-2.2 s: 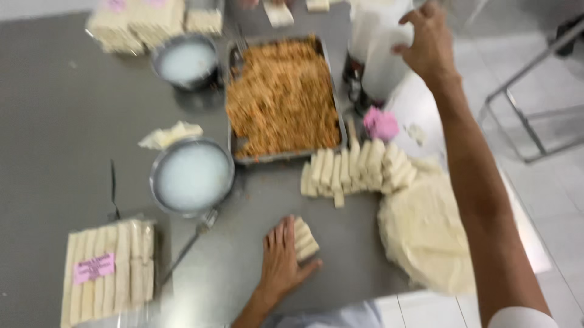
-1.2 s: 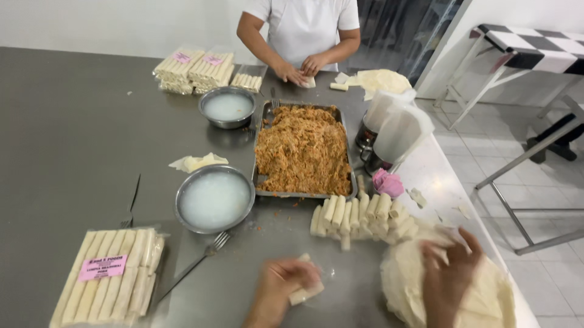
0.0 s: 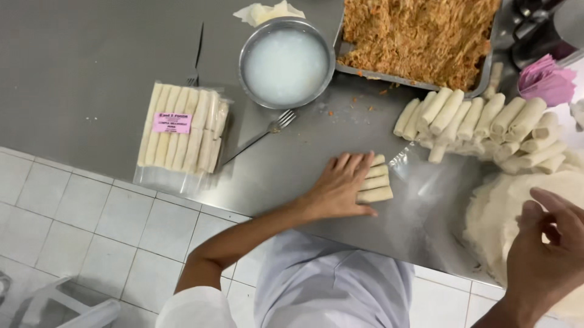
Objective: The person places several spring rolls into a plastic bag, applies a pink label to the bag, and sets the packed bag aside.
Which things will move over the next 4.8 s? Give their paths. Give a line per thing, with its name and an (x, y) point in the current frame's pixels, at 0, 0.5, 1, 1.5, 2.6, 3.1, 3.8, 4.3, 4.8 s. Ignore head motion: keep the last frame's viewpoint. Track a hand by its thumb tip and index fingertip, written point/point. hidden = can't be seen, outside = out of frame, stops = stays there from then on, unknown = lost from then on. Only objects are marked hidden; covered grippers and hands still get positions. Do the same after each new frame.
clear plastic bag: (438, 202) (460, 199) (468, 200) (483, 202) (487, 201) (484, 204) (474, 200) outside (582, 145)
bunch of four spring rolls: (372, 179) (372, 182) (381, 183) (381, 182) (383, 181) (374, 179) (383, 181) (382, 181) (424, 147)
left hand: (378, 218)/(372, 154) (370, 161)/(380, 154) (388, 203)/(389, 162) (378, 189)/(388, 189) (390, 204)/(393, 198) (383, 202)/(371, 145) (388, 195)/(388, 162) (378, 196)/(385, 161) (434, 164)/(455, 126)
right hand: (533, 206)/(535, 192) (555, 226)/(550, 196) (555, 229)/(554, 201) (559, 237)/(556, 210) (561, 239)/(560, 213) (567, 243)/(567, 216) (543, 228)/(547, 196) outside (451, 175)/(459, 128)

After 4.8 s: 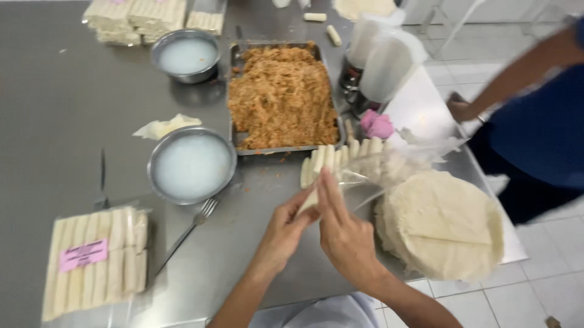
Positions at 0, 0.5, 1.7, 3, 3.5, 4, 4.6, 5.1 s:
clear plastic bag: (388, 169) (315, 170) (271, 242) (272, 243) (272, 243) (272, 243) (272, 243) (276, 239)
bunch of four spring rolls: (310, 199) (300, 207) (275, 222) (279, 227) stops
pair of spring rolls: hidden hidden hidden (325, 249) (331, 256) (327, 253) (187, 173) (216, 312)
left hand: (319, 209)/(322, 178) (296, 221)/(296, 191) (284, 232)/(261, 212) (319, 237)/(329, 228) (333, 251)/(338, 248) (329, 261)/(334, 244) (183, 170)/(179, 160) (219, 317)/(199, 303)
right hand: (334, 213)/(321, 180) (316, 217)/(317, 237) (303, 231)/(291, 212) (337, 271)/(336, 261) (339, 265)/(342, 260) (333, 270)/(340, 241) (313, 219)/(311, 205) (278, 292)/(280, 290)

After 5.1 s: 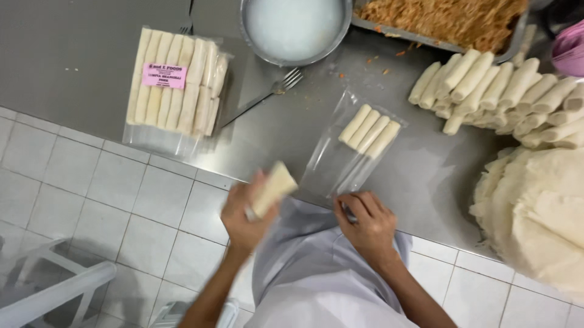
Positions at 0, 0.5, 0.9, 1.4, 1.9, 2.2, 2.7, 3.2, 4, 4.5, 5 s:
clear plastic bag: (354, 149) (355, 150) (352, 153) (348, 160) (351, 160) (349, 161) (345, 160) stops
pair of spring rolls: (272, 190) (320, 152) (320, 161) (321, 172) (326, 170) (325, 169) (325, 169) (325, 136) (330, 131) stops
left hand: (273, 195)/(260, 175) (328, 160)/(289, 133) (298, 183)/(297, 179) (316, 211)/(309, 201) (330, 186)/(324, 170) (333, 186)/(327, 177) (327, 184)/(325, 177) (311, 210)/(316, 205) (353, 269)/(368, 244) (562, 112)/(575, 98) (427, 184)/(434, 181)
right hand: (335, 201)/(340, 200) (316, 210)/(335, 205) (313, 221)/(318, 182) (314, 196)/(333, 166) (329, 207)/(347, 176) (330, 189)/(342, 166) (323, 189)/(341, 163) (322, 180)/(317, 162) outside (529, 209)/outside (417, 210)/(426, 203)

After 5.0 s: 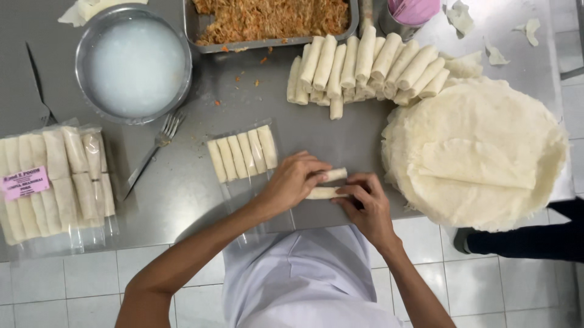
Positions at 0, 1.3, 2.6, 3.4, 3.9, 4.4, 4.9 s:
left hand: (327, 175)/(333, 168) (386, 62)/(371, 64) (327, 163)/(336, 161) (324, 175)/(329, 171) (329, 158)/(334, 158) (328, 151)/(334, 144) (340, 189)/(342, 163)
right hand: (334, 199)/(338, 190) (333, 196)/(337, 185) stops

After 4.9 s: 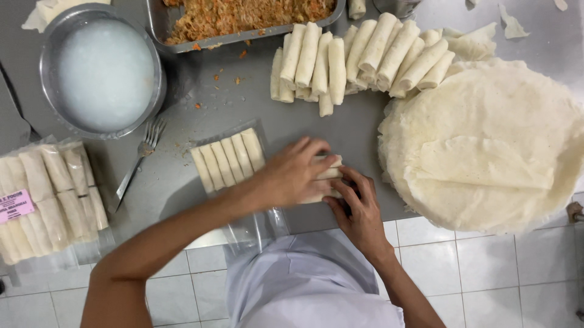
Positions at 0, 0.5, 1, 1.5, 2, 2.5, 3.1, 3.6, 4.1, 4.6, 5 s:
clear plastic bag: (239, 185) (238, 176) (261, 174) (254, 175) (259, 169) (268, 168) (248, 183) (251, 178) stops
bunch of four spring rolls: (324, 179) (306, 205) (182, 192) (250, 238) (264, 201) (264, 205) (258, 198) stops
pair of spring rolls: hidden hidden hidden hidden hidden hidden hidden (317, 46) (322, 183) (333, 177) (342, 177)
left hand: (332, 192)/(335, 161) (296, 227)/(309, 182) (192, 206)/(155, 182) (264, 246)/(214, 251) (275, 226)/(213, 221) (271, 236)/(216, 220) (241, 242)/(249, 232) (296, 51)/(302, 60) (309, 175)/(322, 169) (329, 170)/(335, 168) (329, 186)/(341, 173)
right hand: (327, 197)/(331, 182) (257, 126)/(255, 122) (264, 247)/(273, 227) (271, 240)/(266, 247) (280, 237)/(276, 239) (291, 232)/(290, 230) (319, 62)/(332, 79) (304, 68)/(310, 54) (326, 205)/(325, 196) (341, 189)/(345, 183) (336, 188)/(345, 184)

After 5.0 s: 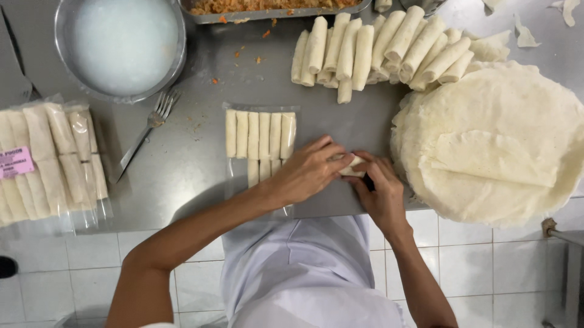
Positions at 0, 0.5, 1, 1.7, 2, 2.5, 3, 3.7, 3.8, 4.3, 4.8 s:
clear plastic bag: (260, 159) (260, 159) (259, 161) (251, 163) (240, 174) (232, 167) (227, 161) (227, 161) (227, 161) (221, 168) (220, 168)
pair of spring rolls: (353, 166) (125, 58) (153, 193) (228, 190) (210, 151) stops
pink label: hidden hidden hidden hidden hidden hidden hidden (425, 63) (271, 189) (220, 175) (242, 160)
left hand: (339, 174)/(352, 161) (101, 56)/(65, 42) (157, 209)/(130, 194) (241, 229)/(245, 226) (235, 255)/(249, 242) (166, 204)/(173, 178) (131, 213)/(114, 195) (189, 200)/(207, 185) (254, 195)/(258, 187) (205, 182)/(209, 170) (179, 168)/(233, 154)
right hand: (346, 176)/(355, 172) (286, 216)/(297, 171) (268, 218)/(269, 220) (264, 211)/(254, 182) (254, 184)/(257, 138) (269, 171)/(282, 138) outside (417, 102)/(424, 108) (288, 212)/(286, 212) (268, 173)/(282, 147) (248, 210)/(270, 150)

